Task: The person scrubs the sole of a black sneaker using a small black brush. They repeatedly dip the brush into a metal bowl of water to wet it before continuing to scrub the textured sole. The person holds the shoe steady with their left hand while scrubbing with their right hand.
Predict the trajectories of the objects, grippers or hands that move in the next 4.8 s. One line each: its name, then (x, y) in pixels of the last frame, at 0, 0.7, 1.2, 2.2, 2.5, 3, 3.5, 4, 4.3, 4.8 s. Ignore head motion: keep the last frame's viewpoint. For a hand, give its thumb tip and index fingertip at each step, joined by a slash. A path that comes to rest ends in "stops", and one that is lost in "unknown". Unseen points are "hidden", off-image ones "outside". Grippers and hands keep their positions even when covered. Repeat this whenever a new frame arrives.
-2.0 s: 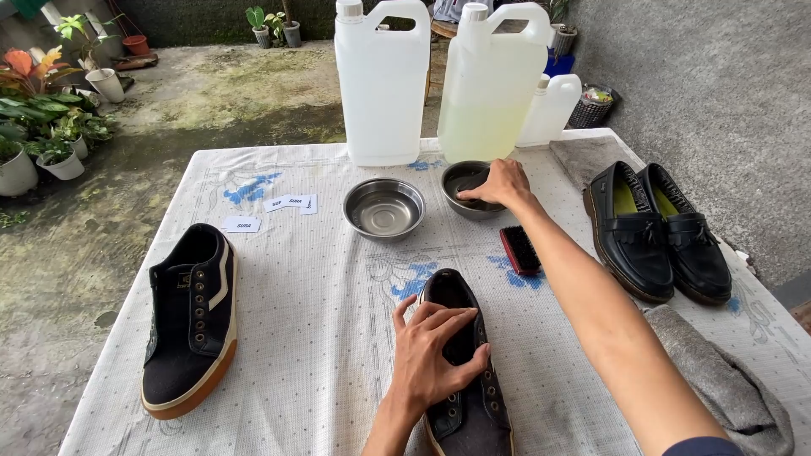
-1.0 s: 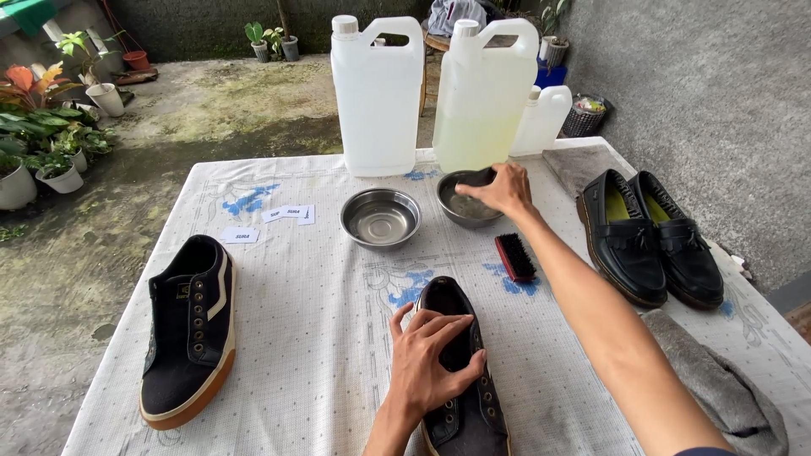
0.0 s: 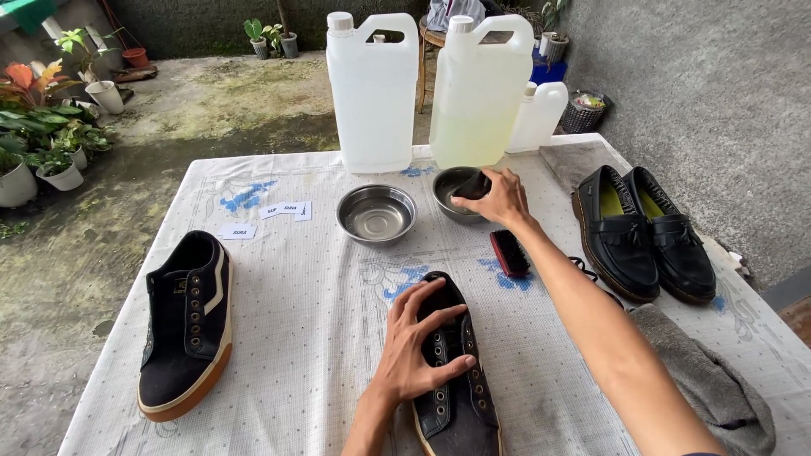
black sneaker with gum sole: (451, 375) (448, 354) (450, 358) (426, 357) (420, 358) (441, 354) (450, 351) stops
black scrub brush with white bristles: (471, 187) (483, 181) (477, 181) (480, 182) (480, 183) (481, 182) (481, 177) stops
left hand: (473, 360)/(466, 312) (468, 352)/(436, 275) (476, 348)/(431, 281) (408, 330)/(396, 322) (397, 322)/(391, 321) (431, 318)/(407, 305) (449, 323)/(420, 307) (445, 324)/(419, 307) (440, 332)/(425, 298) (433, 311)/(408, 291)
right hand: (453, 200)/(482, 168) (463, 188)/(495, 166) (457, 191)/(491, 163) (461, 192)/(491, 166) (460, 193)/(491, 166) (462, 195)/(498, 159) (459, 185)/(490, 153) (459, 189)/(486, 159) stops

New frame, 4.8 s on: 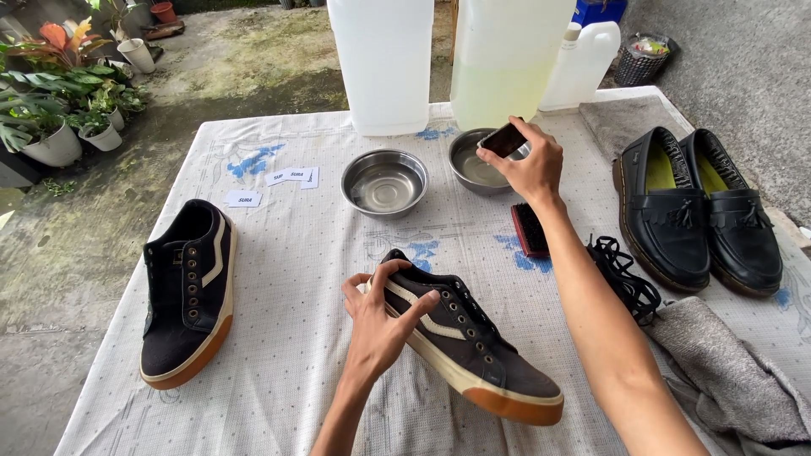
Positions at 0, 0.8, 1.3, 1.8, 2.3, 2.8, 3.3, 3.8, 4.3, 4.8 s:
black sneaker with gum sole: (459, 337) (453, 348) (454, 346) (458, 347) (459, 323) (430, 303) (418, 331) (441, 342) stops
left hand: (432, 297)/(410, 271) (420, 309)/(403, 273) (448, 448)/(499, 351) (445, 444)/(502, 355) (464, 411)/(490, 281) (340, 255)/(375, 261) (387, 293)/(366, 228) (417, 308)/(410, 241) (438, 320)/(426, 251) (438, 319)/(431, 252)

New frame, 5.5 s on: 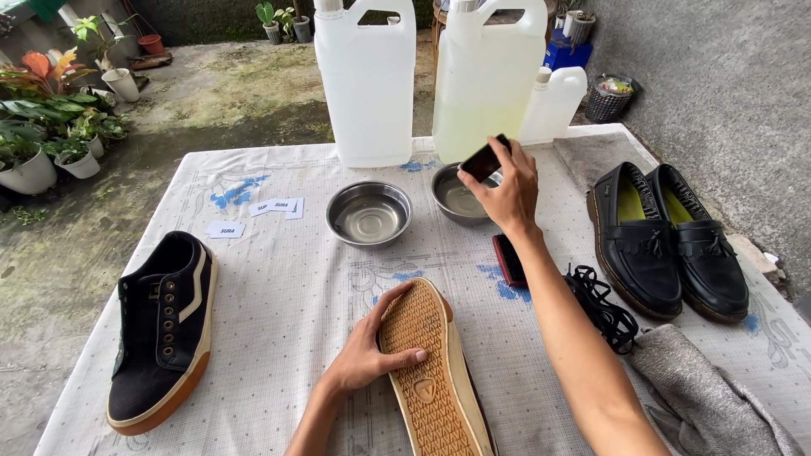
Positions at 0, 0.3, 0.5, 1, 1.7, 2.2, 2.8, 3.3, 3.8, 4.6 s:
black sneaker with gum sole: (428, 377) (428, 379) (429, 379) (432, 382) (429, 383) (428, 386) (419, 374) (399, 375) (432, 426) (456, 434)
black scrub brush with white bristles: (483, 161) (479, 174) (483, 168) (485, 178) (491, 161) (519, 132) (528, 255) (539, 361) (534, 399) (478, 375)
left hand: (423, 355)/(414, 285) (422, 356)/(414, 285) (423, 358)/(415, 286) (425, 363)/(419, 287) (424, 364)/(419, 289) (418, 365)/(413, 286) (416, 355)/(370, 258) (395, 355)/(341, 259) (435, 357)/(426, 296) (423, 337)/(427, 314)
right hand: (458, 172)/(489, 137) (458, 187)/(482, 159) (459, 174)/(484, 148) (462, 183)/(487, 159) (470, 166)/(496, 142) (565, 124)/(501, 122) (584, 245)/(509, 242) (625, 356)/(512, 322) (611, 384)/(503, 363) (479, 414)/(480, 337)

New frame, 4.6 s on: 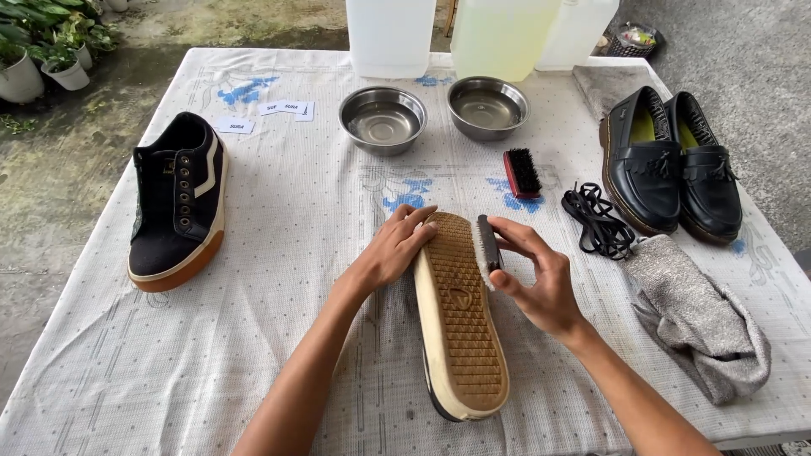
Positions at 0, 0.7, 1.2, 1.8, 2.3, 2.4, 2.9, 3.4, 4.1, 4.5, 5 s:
black sneaker with gum sole: (457, 312) (423, 314) (444, 316) (452, 314) (454, 317) stops
black scrub brush with white bristles: (487, 251) (482, 265) (488, 262) (488, 256) (488, 261) (488, 262) (472, 283) (476, 236) (475, 238) (479, 232) (479, 253)
left hand: (435, 221)/(437, 210) (398, 337)/(418, 222) (435, 335)/(443, 215) (438, 342)/(461, 252) (423, 347)/(442, 222) (429, 349)/(445, 222) (435, 345)/(444, 226) (433, 350)/(443, 224) stops
right hand: (486, 279)/(490, 221) (482, 306)/(478, 244) (484, 302)/(481, 229) (494, 290)/(481, 235) (474, 296)/(477, 238) (477, 299)/(473, 239) (483, 328)/(452, 270) (478, 271)/(470, 220) (474, 277)/(466, 226) (476, 270)/(475, 223) (478, 297)/(471, 241)

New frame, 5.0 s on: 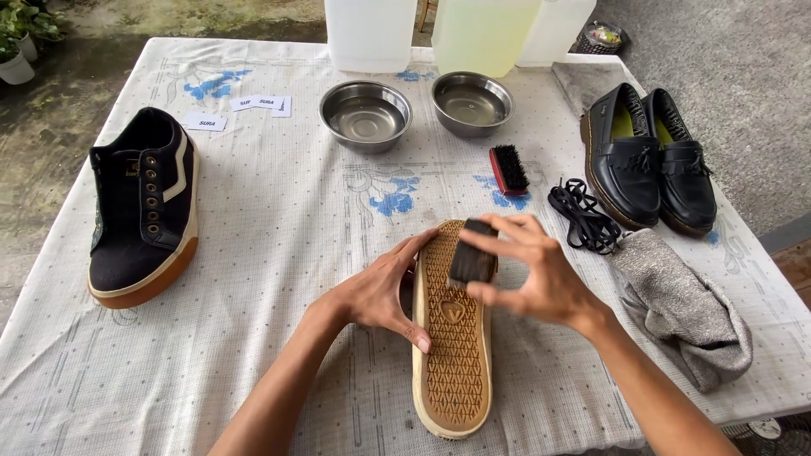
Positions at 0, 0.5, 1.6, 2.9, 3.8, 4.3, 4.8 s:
black scrub brush with white bristles: (474, 253) (472, 239) (468, 226) (448, 231) (430, 295) (488, 131) (470, 97)
left hand: (430, 359)/(431, 227) (431, 359)/(433, 226) (430, 361)/(431, 225) (432, 359)/(422, 223) (429, 357)/(421, 224) (414, 352)/(426, 227) (417, 336)/(430, 226)
right hand: (476, 299)/(465, 241) (472, 277)/(464, 224) (466, 257)/(464, 213) (437, 256)/(451, 217) (441, 334)/(413, 274) (473, 147)/(490, 114) (453, 105)/(479, 77)

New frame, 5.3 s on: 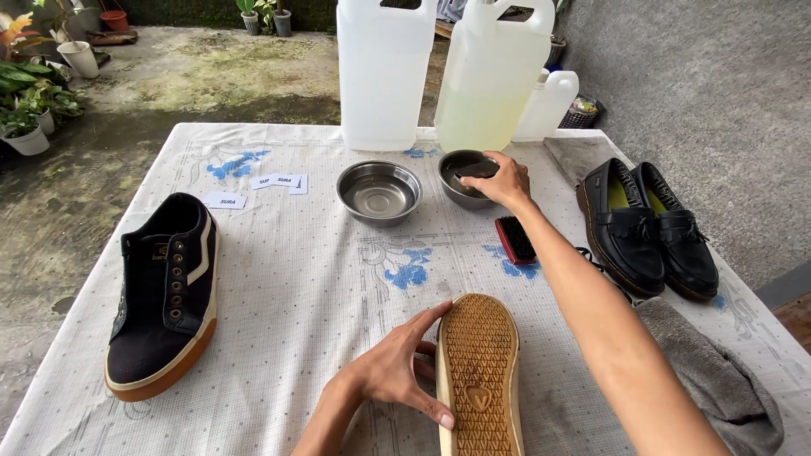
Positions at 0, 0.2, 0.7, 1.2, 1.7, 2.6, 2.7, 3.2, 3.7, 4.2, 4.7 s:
black sneaker with gum sole: (480, 391) (481, 392) (480, 393) (481, 394) (484, 397) (487, 407) (487, 407) (480, 401) stops
black scrub brush with white bristles: (476, 171) (481, 162) (488, 150) (485, 158) (505, 143) (529, 443) outside outside outside outside outside
left hand: (450, 420)/(451, 298) (452, 421)/(452, 299) (450, 424)/(454, 299) (451, 423)/(452, 299) (455, 425)/(456, 299) (460, 418)/(464, 298) (461, 418)/(466, 296) (470, 367)/(477, 303) (469, 352)/(477, 305) stops
right hand: (461, 179)/(482, 154) (464, 167)/(488, 146) (470, 153)/(496, 132) (464, 165)/(498, 138) (490, 142)/(519, 141) outside/(516, 409) outside/(508, 419) outside/(489, 432) outside outside outside

